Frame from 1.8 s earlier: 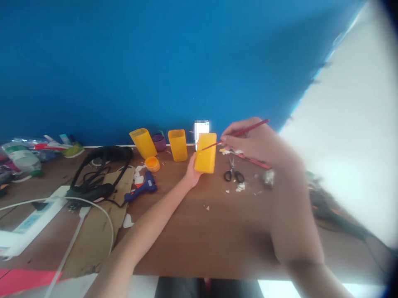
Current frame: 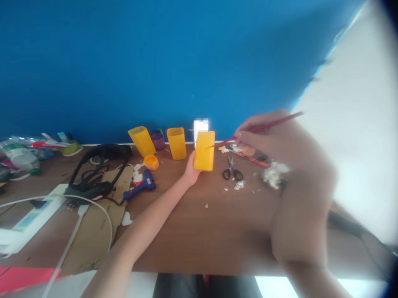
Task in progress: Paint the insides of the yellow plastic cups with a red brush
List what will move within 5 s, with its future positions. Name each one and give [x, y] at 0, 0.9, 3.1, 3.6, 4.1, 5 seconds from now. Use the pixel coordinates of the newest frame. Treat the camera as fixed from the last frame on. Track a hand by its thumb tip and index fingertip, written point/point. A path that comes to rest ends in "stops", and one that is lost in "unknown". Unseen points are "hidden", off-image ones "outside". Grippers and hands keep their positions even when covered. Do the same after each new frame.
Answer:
red paintbrush: [254, 131] [250, 134] [240, 142] [234, 145] [241, 142] [256, 134]
right hand: [241, 136]/[236, 140] [235, 143]/[233, 148] [227, 147]/[228, 157] [227, 149]/[226, 158] unknown

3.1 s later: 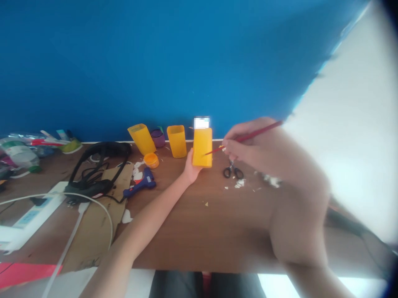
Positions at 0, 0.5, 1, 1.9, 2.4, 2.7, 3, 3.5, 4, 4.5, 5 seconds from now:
red paintbrush: [241, 139] [235, 143] [242, 139] [258, 131] [235, 133] [245, 132] [255, 127] [242, 130] [242, 130] [242, 130] [256, 124]

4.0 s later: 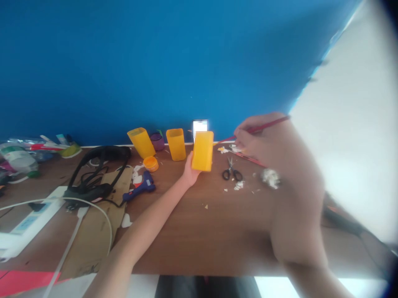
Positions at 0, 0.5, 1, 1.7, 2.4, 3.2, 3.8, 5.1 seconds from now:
red paintbrush: [239, 134] [239, 133] [252, 128] [251, 126] [251, 124] [225, 139] [237, 125] [226, 138]

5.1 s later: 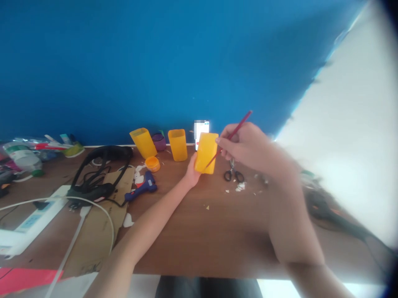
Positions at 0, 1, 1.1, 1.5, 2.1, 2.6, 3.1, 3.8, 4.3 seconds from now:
red paintbrush: [228, 140] [250, 127] [242, 129] [243, 132] [272, 113] [242, 134] [255, 115] [256, 116] [291, 105]
right hand: [221, 139]/[224, 148] [236, 127]/[238, 135] [233, 128]/[235, 136] [234, 129]/[237, 137] [253, 116]/[252, 123] [231, 129]/[234, 138] [244, 117]/[243, 126] [245, 112]/[245, 122] [269, 98]/[261, 108]

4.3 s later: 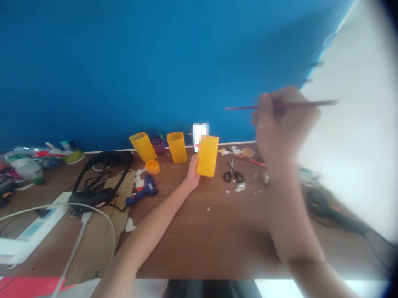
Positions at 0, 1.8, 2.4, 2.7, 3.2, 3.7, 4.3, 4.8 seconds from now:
red paintbrush: [281, 106] hidden [233, 133] [253, 119] [242, 126] [265, 111] [241, 126] [252, 113]

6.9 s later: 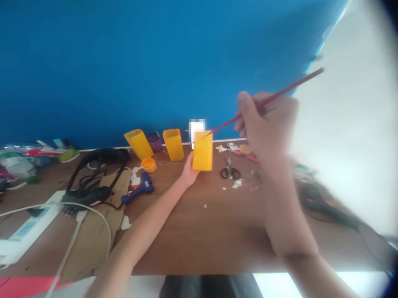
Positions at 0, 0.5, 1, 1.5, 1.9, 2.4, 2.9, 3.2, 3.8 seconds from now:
red paintbrush: [263, 103] [252, 108] [251, 108] [247, 110] [251, 108] [253, 107] [256, 107] stops
left hand: [193, 152]/[200, 151] [194, 152]/[202, 152] [195, 153]/[201, 153] [194, 154]/[202, 153] [194, 156]/[200, 154] [192, 152]/[202, 151] [197, 154]/[208, 152] stops
right hand: [244, 94]/[240, 124] [233, 98]/[234, 124] [232, 100]/[233, 124] [232, 102]/[231, 124] [234, 100]/[234, 122] [238, 97]/[237, 120] [242, 96]/[239, 119] stops

